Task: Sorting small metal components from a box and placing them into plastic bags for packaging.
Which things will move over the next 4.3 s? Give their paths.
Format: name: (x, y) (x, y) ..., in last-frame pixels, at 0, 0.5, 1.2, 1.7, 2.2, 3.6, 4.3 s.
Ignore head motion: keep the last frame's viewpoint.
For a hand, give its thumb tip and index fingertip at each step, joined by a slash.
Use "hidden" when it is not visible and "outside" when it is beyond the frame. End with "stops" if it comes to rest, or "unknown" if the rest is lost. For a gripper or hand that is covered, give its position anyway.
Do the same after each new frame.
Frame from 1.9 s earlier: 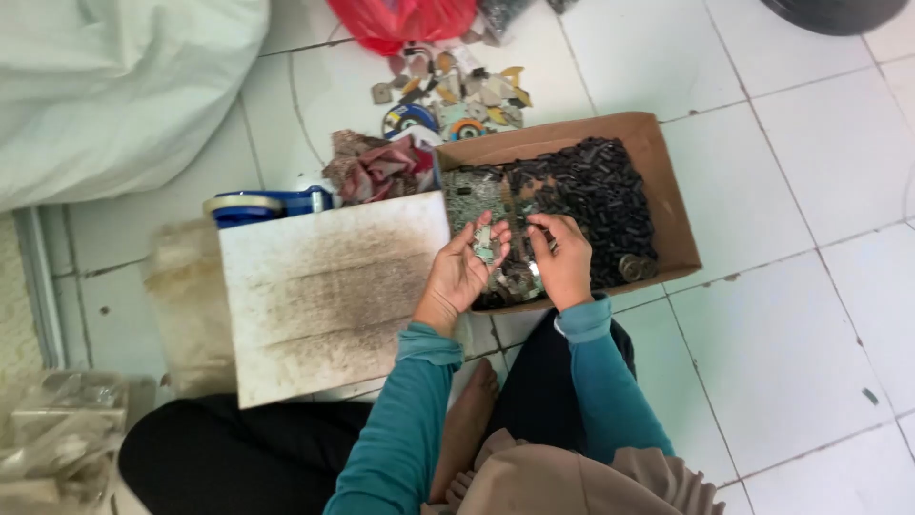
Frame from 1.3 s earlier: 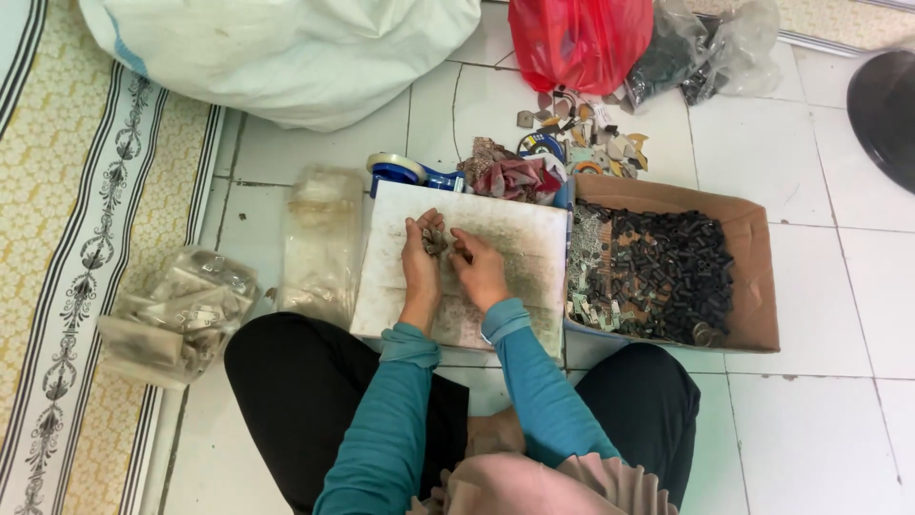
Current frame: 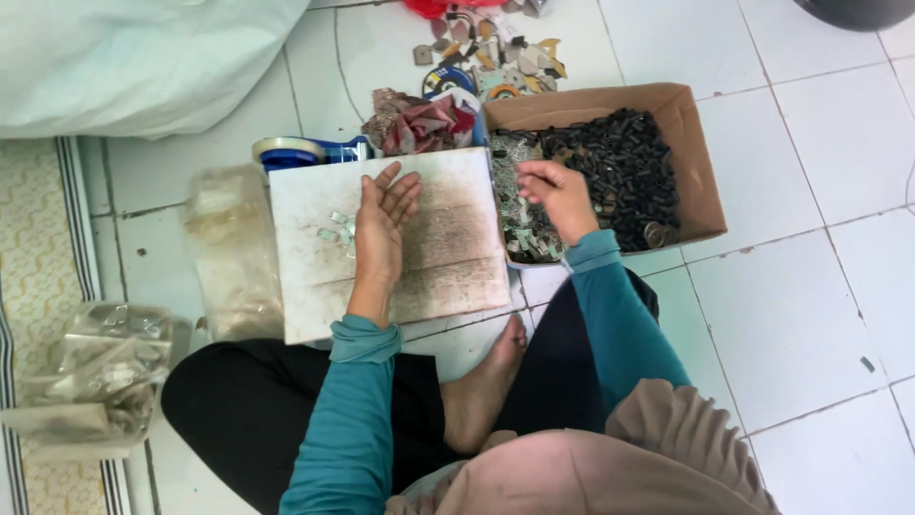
left hand: (358, 177)/(394, 162) (536, 173)/(539, 180) (530, 164)/(537, 165) (529, 164)/(536, 165) (526, 169)/(541, 178) (534, 191)/(535, 162) (527, 170)/(537, 162)
right hand: (528, 181)/(520, 168) (528, 233)/(532, 223) (524, 242)/(519, 221) (528, 220)/(529, 214) (539, 203)/(533, 195) (530, 218)/(534, 216) (524, 237)/(526, 239)

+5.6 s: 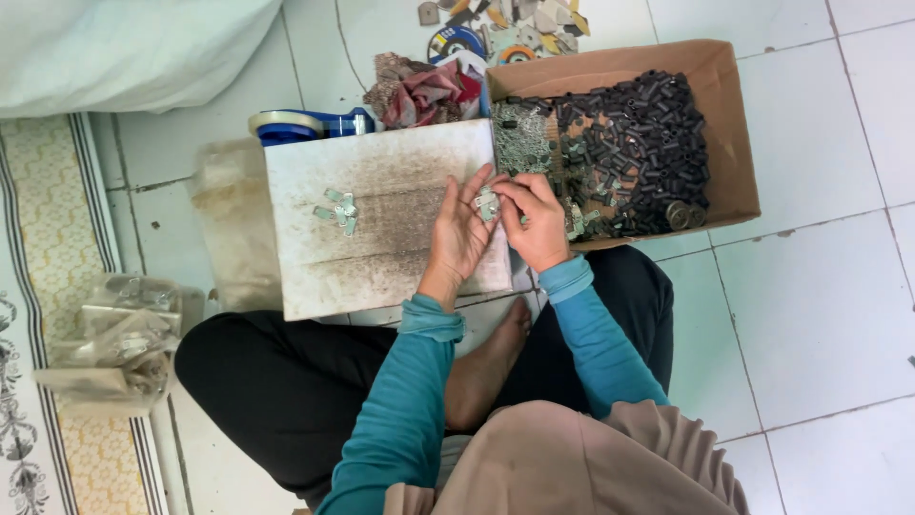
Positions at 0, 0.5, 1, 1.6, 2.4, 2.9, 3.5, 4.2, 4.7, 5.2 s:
second bunch of small metal plates: (486, 205) (378, 209) stops
left hand: (447, 176)/(491, 165) (314, 195)/(351, 166) (290, 193)/(323, 162) (550, 166)/(571, 176) (535, 169)/(541, 177) (544, 189)/(553, 180) (544, 187)/(552, 178) (544, 185)/(553, 176) (548, 180)/(558, 179) (548, 179)/(560, 181)
right hand: (503, 194)/(494, 185) (381, 221)/(373, 193) (390, 212)/(381, 177) (590, 205)/(587, 199) (552, 211)/(554, 207) (587, 225)/(585, 228) (586, 220)/(578, 221) (583, 226)/(583, 225) (583, 190)/(578, 180) (586, 192)/(581, 182)

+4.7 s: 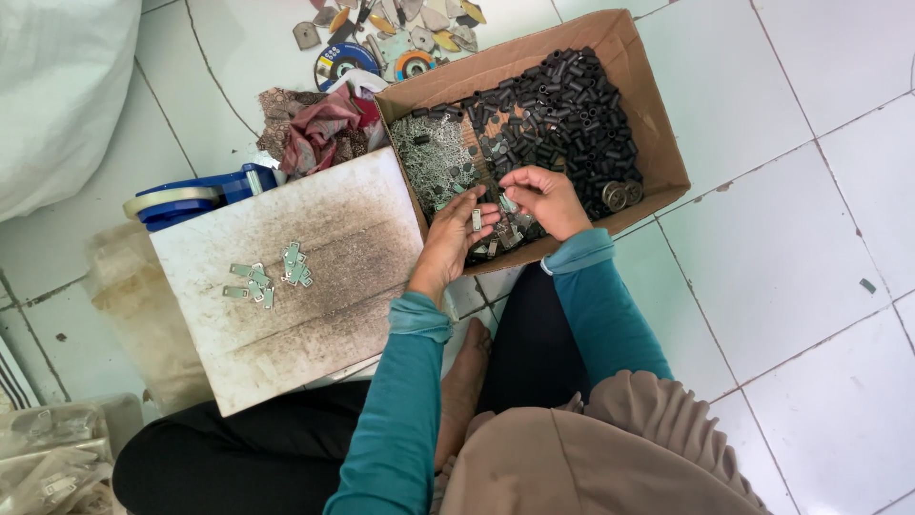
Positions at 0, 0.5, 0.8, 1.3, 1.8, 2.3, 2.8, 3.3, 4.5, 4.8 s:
right hand: (512, 194)/(504, 184) (517, 193)/(509, 184) (507, 213)/(504, 185) (519, 205)/(523, 200) (516, 206)/(521, 202) (529, 179)/(526, 163) (516, 200)/(526, 186) (505, 188)/(508, 182) (507, 189)/(497, 167) (508, 181)/(494, 161)

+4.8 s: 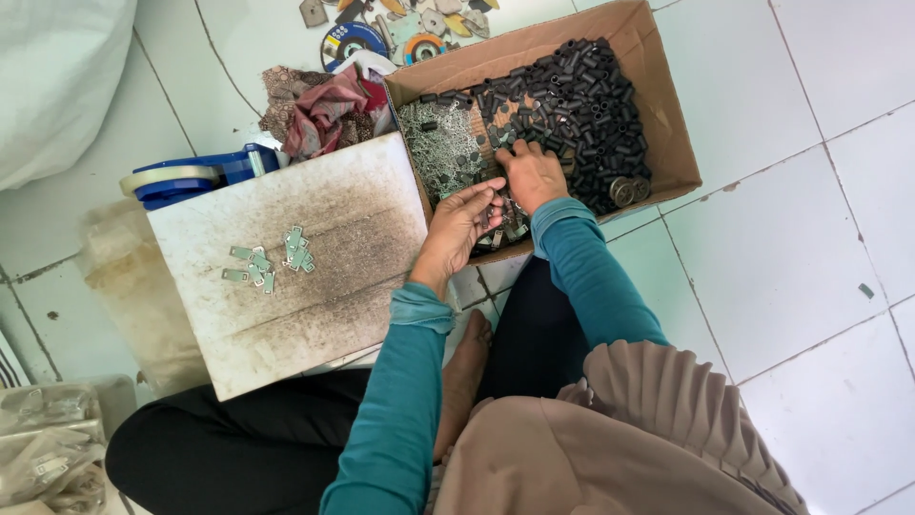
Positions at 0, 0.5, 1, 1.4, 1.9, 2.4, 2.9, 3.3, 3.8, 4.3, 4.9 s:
left hand: (492, 190)/(500, 181) (476, 178)/(489, 194) (472, 173)/(486, 194) (472, 175)/(487, 192) (476, 175)/(494, 192) (475, 176)/(492, 194) (476, 177)/(494, 194) (477, 178)/(492, 195) (476, 175)/(491, 192) stops
right hand: (515, 176)/(502, 155) (560, 147)/(574, 153) (577, 170)/(562, 166) (572, 159)/(552, 154) (555, 173)/(567, 174) (558, 174)/(568, 174) (553, 167)/(564, 173) (558, 170)/(564, 169) (562, 175)/(562, 169) (538, 162)/(541, 163) (491, 195)/(481, 185)

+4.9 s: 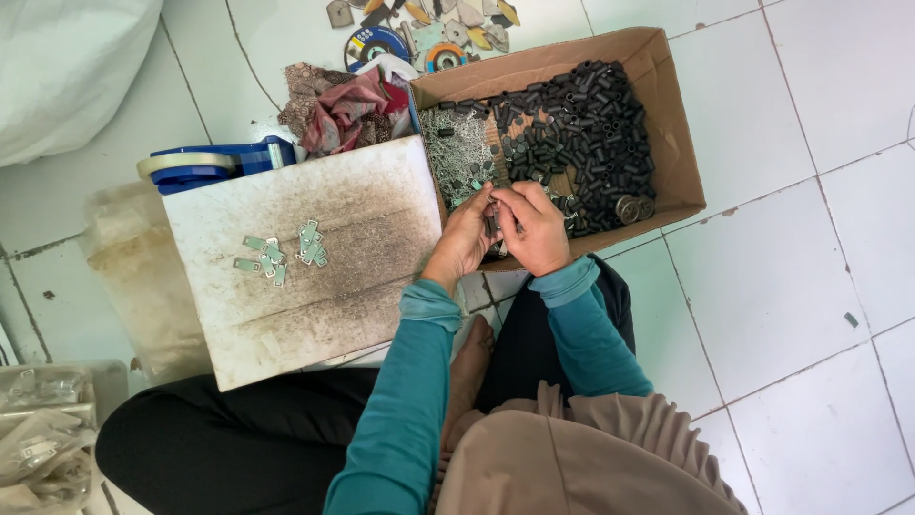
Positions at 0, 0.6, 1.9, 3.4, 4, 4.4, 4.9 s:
third bunch of small metal plates: (492, 223) hidden (399, 258) (285, 278) (262, 283) stops
left hand: (487, 182)/(500, 196) (485, 184)/(499, 194) (364, 242)/(395, 244) (234, 317)/(238, 299) (483, 190)/(506, 197) (464, 178)/(481, 178) (474, 176)/(489, 177)
right hand: (500, 202)/(492, 191) (491, 214)/(481, 204) (384, 270)/(370, 252) (369, 268)/(342, 263) (528, 225)/(528, 198) (531, 216)/(531, 210) (523, 193)/(527, 182)

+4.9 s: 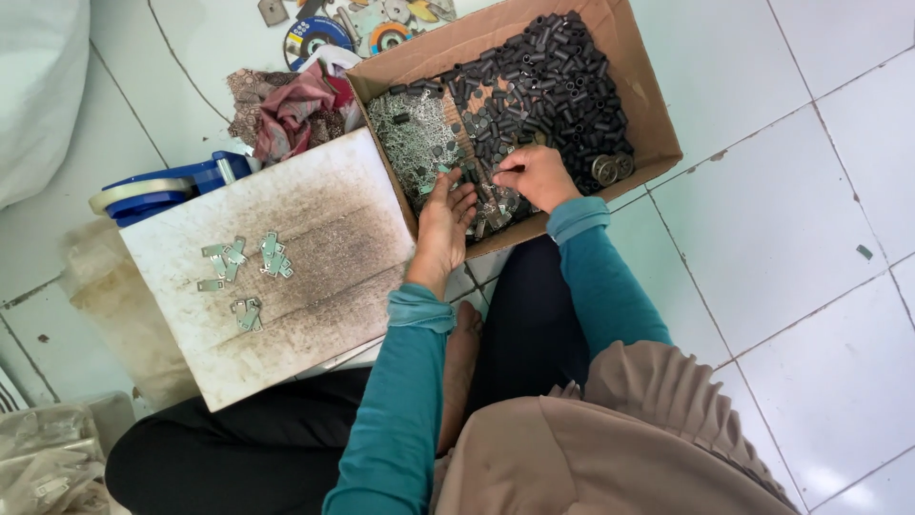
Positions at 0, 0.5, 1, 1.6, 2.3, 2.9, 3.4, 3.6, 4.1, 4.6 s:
left hand: (440, 173)/(459, 169) (462, 188)/(473, 183) (462, 182)/(474, 174) (456, 181)/(467, 175) (469, 176)/(488, 190) (457, 177)/(473, 180) stops
right hand: (497, 180)/(500, 167) (506, 208)/(518, 195) (505, 201)/(511, 199) (487, 181)/(492, 174) (502, 209)/(504, 202) (502, 204)/(506, 197) (504, 204)/(506, 204) (517, 196)/(520, 199) (498, 218)/(507, 204) (520, 183)/(523, 175)

